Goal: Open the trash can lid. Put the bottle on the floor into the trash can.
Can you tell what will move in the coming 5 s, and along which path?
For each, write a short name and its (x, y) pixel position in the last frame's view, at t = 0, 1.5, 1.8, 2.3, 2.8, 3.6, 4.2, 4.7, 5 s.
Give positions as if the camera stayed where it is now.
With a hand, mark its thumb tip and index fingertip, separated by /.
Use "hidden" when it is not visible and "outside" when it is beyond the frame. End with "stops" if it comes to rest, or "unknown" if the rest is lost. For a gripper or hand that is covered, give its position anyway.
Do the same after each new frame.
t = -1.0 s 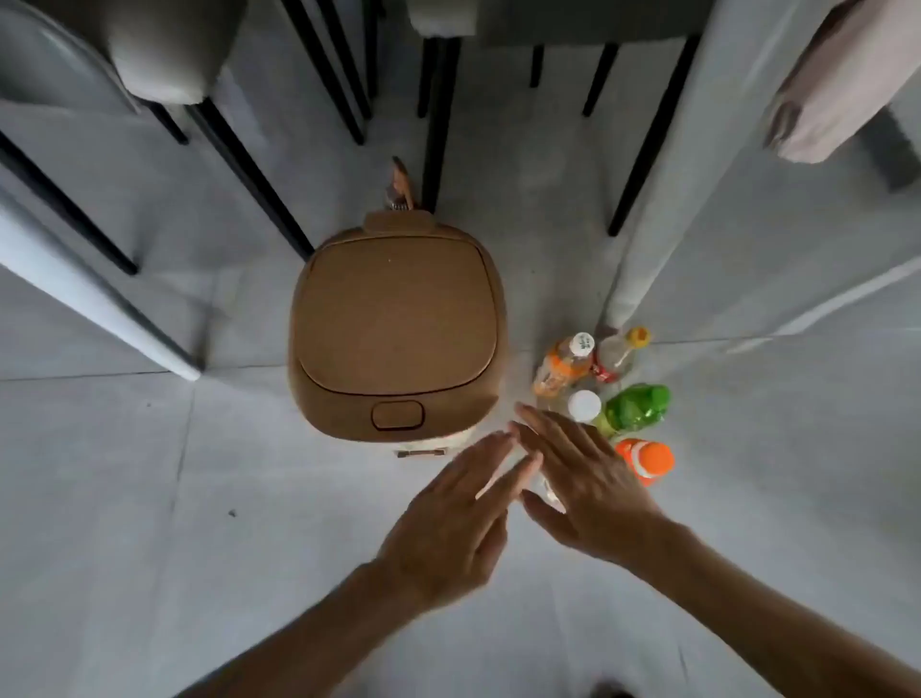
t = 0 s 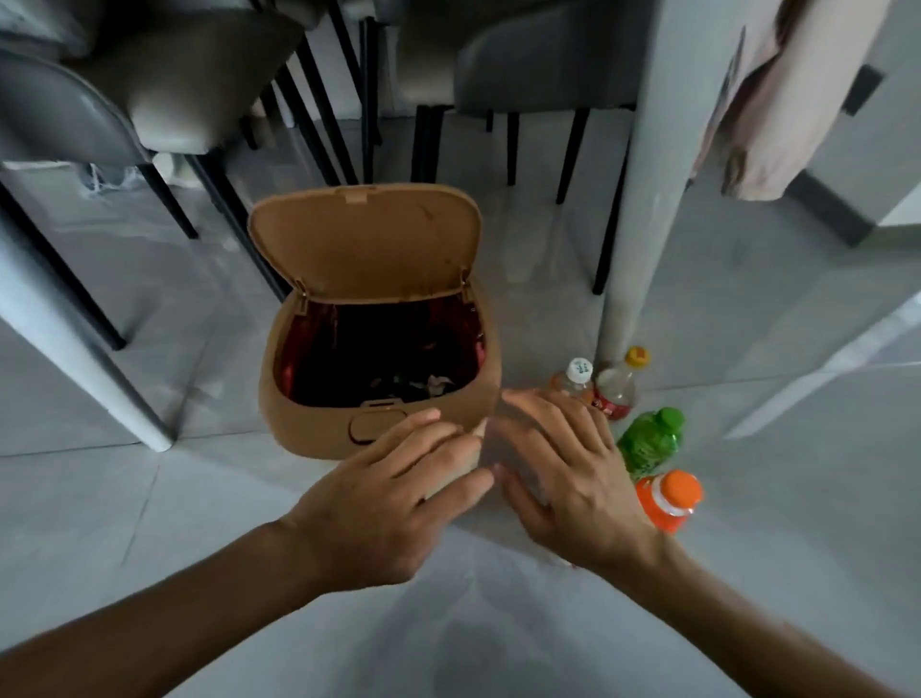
orange-label bottle with white cap: (570, 387) (570, 387) (570, 387) (566, 405) (560, 430) (335, 314) (345, 346) (351, 363) (351, 363)
orange bottle with orange cap: (662, 502) (662, 502) (662, 502) (662, 502) (641, 430) (441, 363) (449, 368) stops
clear bottle with red label and yellow cap: (616, 389) (616, 389) (616, 389) (616, 389) (616, 389) (616, 389) (616, 389) (620, 364) (624, 342)
green tea bottle: (648, 443) (648, 443) (648, 443) (648, 443) (648, 443) (648, 443) (648, 443) (650, 454) (673, 387)
left hand: (444, 496)/(476, 461) (366, 325)/(360, 300) (393, 326)/(400, 312) (603, 409)/(612, 362) (618, 376)/(612, 332) (341, 251)/(325, 205) (438, 325)/(441, 317) (638, 394)/(652, 359) (648, 337)/(648, 307)
right hand: (499, 459)/(501, 415) (405, 321)/(413, 286) (426, 328)/(414, 313) (658, 488)/(687, 451) (651, 416)/(680, 371) (422, 349)/(426, 317) (477, 326)/(473, 326) (658, 452)/(651, 417) (704, 359)/(728, 327)

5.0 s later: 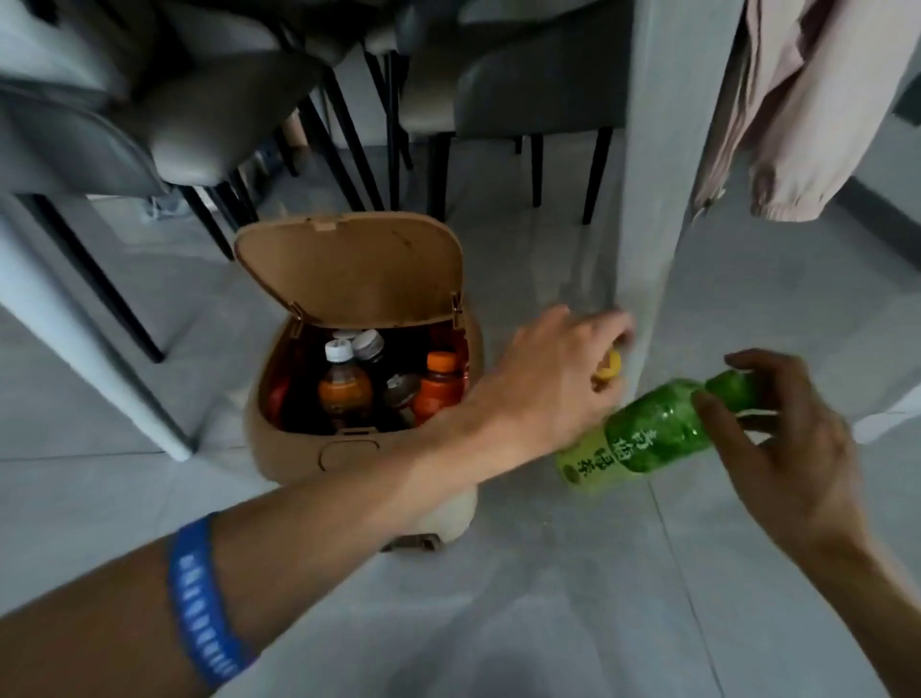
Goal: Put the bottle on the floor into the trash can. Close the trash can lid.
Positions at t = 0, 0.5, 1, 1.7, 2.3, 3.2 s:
brown trash can lid: (353, 268) (353, 268) (353, 268) (353, 268) (353, 268) (370, 358)
clear bottle with red label and yellow cap: (602, 377) (281, 310) (332, 395) (297, 419) (273, 428) hidden
green tea bottle: (655, 429) (352, 266) (378, 382) (400, 394) (390, 389) hidden
left hand: (625, 373)/(626, 340) (268, 191)/(251, 136) (354, 398)/(347, 366) (326, 419)/(329, 420) (161, 260)/(207, 241) (286, 414)/(276, 383)
right hand: (695, 397)/(722, 363) (460, 159)/(515, 126) (396, 334)/(412, 321) (419, 352)/(432, 346) (481, 245)/(455, 233) (425, 383)/(494, 347)

